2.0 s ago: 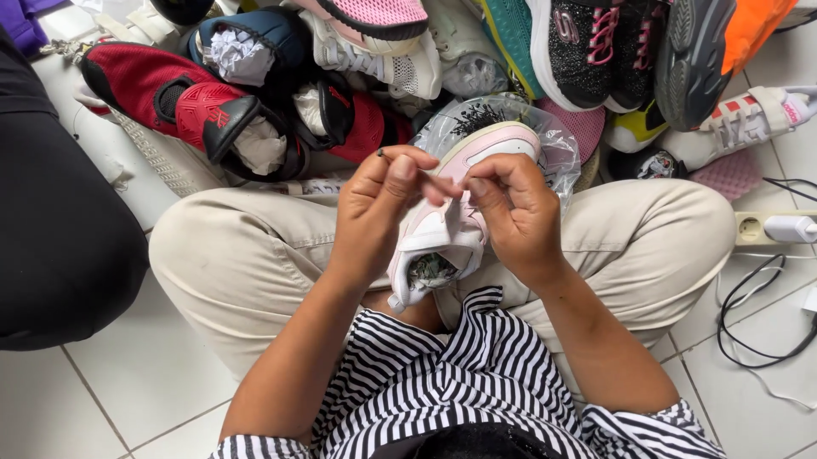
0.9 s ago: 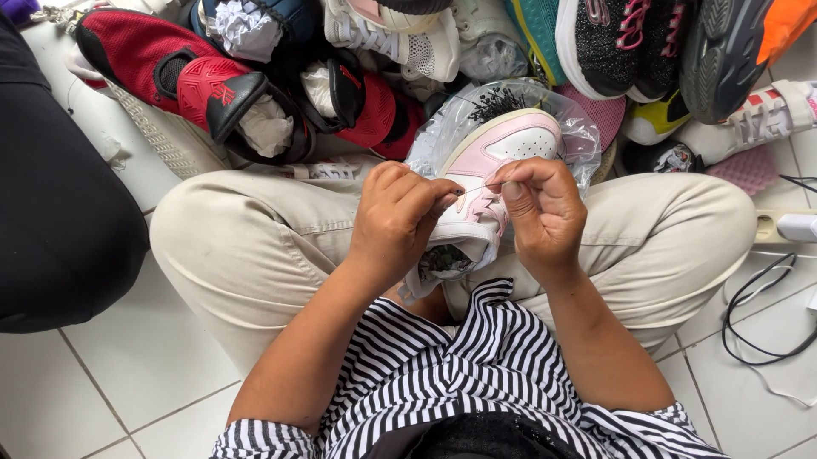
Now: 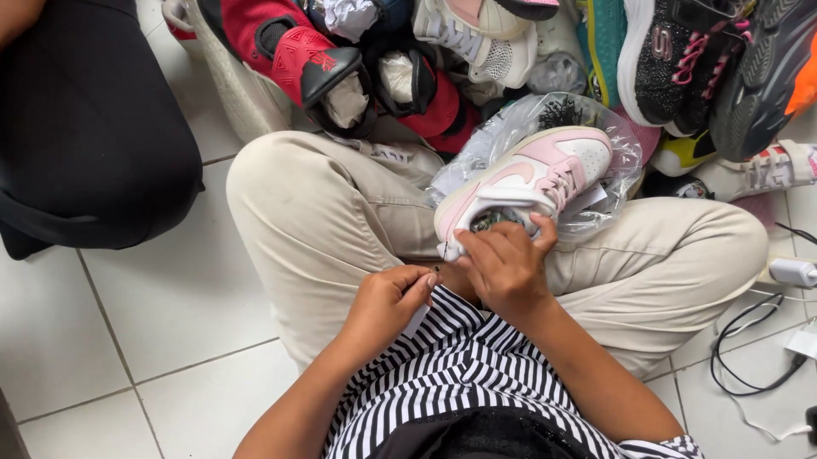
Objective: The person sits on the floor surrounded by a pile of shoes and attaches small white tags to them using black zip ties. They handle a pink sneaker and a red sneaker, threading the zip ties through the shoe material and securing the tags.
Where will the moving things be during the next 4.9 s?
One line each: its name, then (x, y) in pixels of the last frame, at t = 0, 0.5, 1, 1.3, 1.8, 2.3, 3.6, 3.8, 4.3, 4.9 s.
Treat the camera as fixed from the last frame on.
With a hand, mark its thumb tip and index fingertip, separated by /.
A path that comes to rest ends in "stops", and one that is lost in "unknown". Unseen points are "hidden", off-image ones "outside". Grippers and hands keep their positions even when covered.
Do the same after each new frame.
small white tag: (416, 320) (414, 311) (415, 308) (420, 299) (418, 280) hidden hidden hidden hidden hidden
black zip tie: (435, 270) (435, 256) (434, 256) (431, 249) (421, 230) (418, 209) (429, 207) stops
left hand: (434, 276)/(440, 278) (426, 267)/(433, 270) (424, 265)/(432, 269) (425, 251)/(433, 253) (418, 237)/(425, 236) (417, 216)/(425, 208) (421, 212)/(426, 207) (424, 211)/(427, 208) (430, 214)/(431, 211) (429, 213)/(430, 201)
right hand: (455, 254)/(461, 234) (443, 236)/(454, 210) (442, 235)/(451, 209) (439, 240)/(451, 215) (426, 218)/(430, 212) (431, 207)/(423, 203) (438, 206)/(439, 207) stops

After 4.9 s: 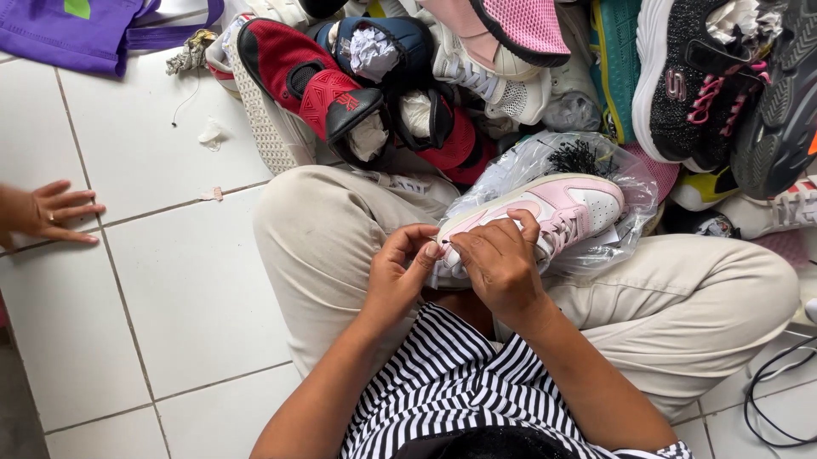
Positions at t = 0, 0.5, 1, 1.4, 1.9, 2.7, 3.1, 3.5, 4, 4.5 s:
pink and white sneaker with dark stuffing: (539, 219) (539, 220) (536, 218) (536, 218) (536, 219) (535, 221) (532, 223) (564, 216) (522, 211) (421, 193)
clear plastic bag of tags and ties: (566, 166) (566, 166) (566, 166) (566, 166) (566, 166) (566, 166) (566, 166) (566, 166) (566, 166) (520, 204)
black zip tie: (444, 242) (447, 245) (444, 247) (442, 247) (441, 246) (442, 244) (427, 241) hidden hidden hidden
left hand: (442, 245)/(443, 234) (446, 248)/(446, 244) (439, 244)/(441, 244) (439, 243)/(440, 244) (434, 240)/(437, 244) (435, 239)/(437, 244) (411, 241)/(420, 237) (495, 255)/(505, 215) (440, 256)/(453, 228) (383, 239)/(383, 239)
right hand: (454, 238)/(454, 239) (452, 243)/(454, 241) (453, 244)/(453, 246) (448, 244)/(451, 247) (446, 244)/(448, 246) (444, 241)/(446, 246) (539, 258)/(561, 236) (515, 258)/(566, 214) (607, 273)/(631, 237) (499, 284)/(559, 207)

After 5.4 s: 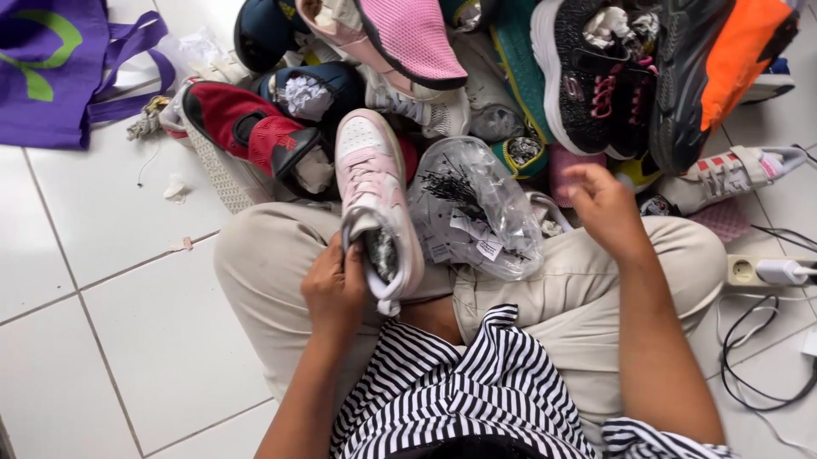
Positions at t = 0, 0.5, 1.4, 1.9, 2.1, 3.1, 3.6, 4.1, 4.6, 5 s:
pink and white sneaker with dark stuffing: (377, 204) (372, 204) (356, 212) (193, 308) (105, 356) (115, 344) (77, 329) (92, 318) (98, 306) (98, 306)
pink and white sneaker with white stuffing: (549, 217) (536, 207) (672, 204) (284, 202) (203, 250) (149, 279) (88, 265) (77, 259) (85, 252) (85, 252)
left hand: (354, 242)/(349, 230) (362, 246)/(345, 230) (356, 254)/(336, 242) (234, 367)/(213, 368) (158, 404)/(139, 412) (151, 342)/(149, 359) (117, 307)/(118, 330) (151, 275)/(154, 283) (186, 250)/(139, 248) (388, 173)/(378, 147)
right hand: (569, 191)/(559, 171) (554, 203)/(547, 194) (758, 226)/(750, 212) (368, 258)/(351, 248) (263, 300)/(248, 292) (178, 311)/(164, 267) (134, 275)/(106, 258) (123, 287)/(98, 254) (201, 265)/(192, 267) (426, 225)/(415, 223)

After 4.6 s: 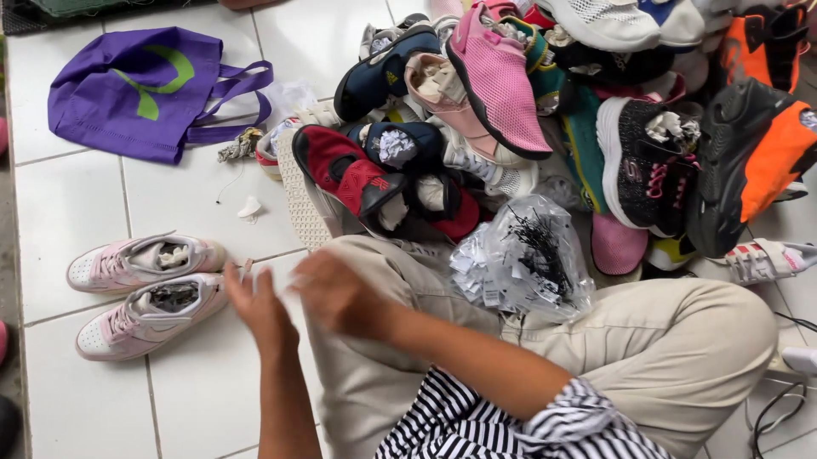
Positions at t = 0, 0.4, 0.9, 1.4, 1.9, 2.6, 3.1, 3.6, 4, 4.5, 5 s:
clear plastic bag of tags and ties: (526, 259) (529, 253) (531, 247) (531, 252) (526, 250) (531, 248) (533, 250) (544, 248) stops
black zip tie: hidden hidden hidden hidden hidden hidden hidden (528, 250) (543, 251) (553, 253) hidden
left hand: (269, 271)/(227, 264) (466, 225)/(460, 201) (507, 247)/(500, 226) (478, 270)/(498, 232) (486, 262)/(494, 249) (486, 263)/(499, 250) (483, 266)/(496, 247) (511, 254)/(507, 248) (511, 250)/(506, 252) (509, 252)/(514, 244) (522, 260)/(517, 263)
right hand: (305, 287)/(295, 287) (496, 276)/(486, 273) (543, 274)/(553, 238) (525, 262)/(529, 244) (527, 266)/(523, 242) (530, 255)/(523, 249) (525, 252)/(522, 250) (540, 258)/(532, 254) (539, 254)/(533, 257) (543, 255)/(539, 256) (551, 248)/(538, 255)

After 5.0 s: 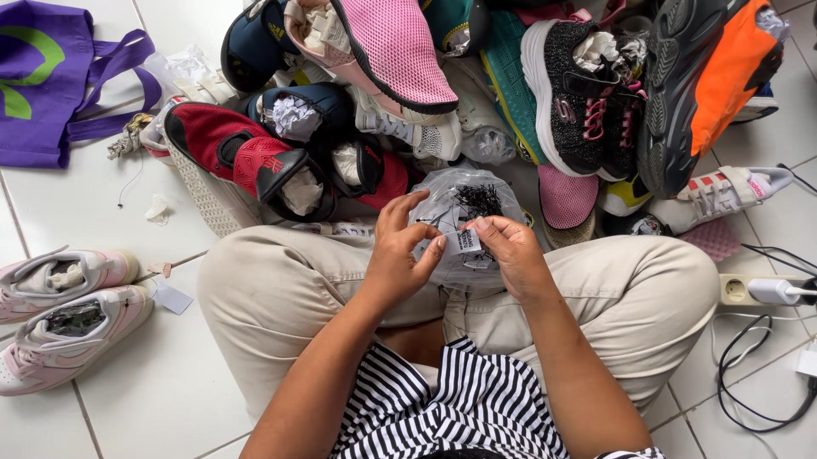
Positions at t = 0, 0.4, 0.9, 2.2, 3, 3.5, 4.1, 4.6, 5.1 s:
small white printed tag: (465, 240) (451, 228) (449, 248) (415, 244) hidden hidden (419, 246) (408, 232) (396, 232)
left hand: (442, 238)/(439, 241) (432, 232)/(431, 236) (447, 243)/(444, 233) (425, 231)/(431, 225) (429, 242)/(441, 230) (435, 241)/(444, 232) (414, 217)/(424, 217) (396, 204)/(406, 206) (387, 201)/(399, 205)
right hand: (475, 220)/(464, 229) (466, 229)/(464, 226) (464, 230)/(463, 239) (492, 218)/(480, 220) (483, 219)/(476, 217) (491, 216)/(486, 214) (464, 235)/(459, 233) (492, 230)/(485, 228) (519, 218)/(517, 207)

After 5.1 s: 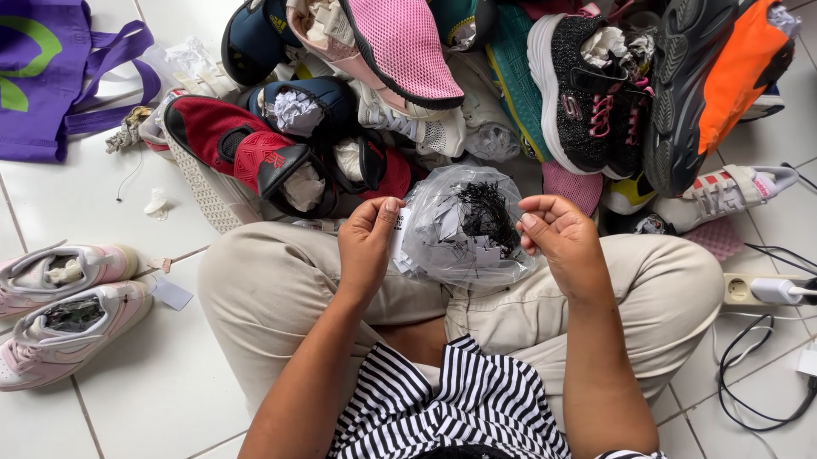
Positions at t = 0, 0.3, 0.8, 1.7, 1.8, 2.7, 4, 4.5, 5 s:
small white printed tag: (401, 229) (403, 230) (415, 236) hidden hidden hidden hidden hidden (452, 229)
left hand: (392, 198)/(404, 202) (394, 201)/(407, 204) (412, 212)/(420, 208) (460, 223)/(481, 207) (449, 222)/(468, 203) (446, 214)/(446, 215) (452, 230)/(453, 212) (446, 228)/(444, 225) (455, 218)/(459, 199)
right hand: (525, 216)/(523, 205) (571, 202)/(571, 190) (529, 196)/(533, 187) (542, 199)/(546, 199) (576, 195)/(579, 194) (488, 230)/(491, 221) (508, 215)/(507, 214) (494, 221)/(489, 206) (493, 223)/(489, 218)

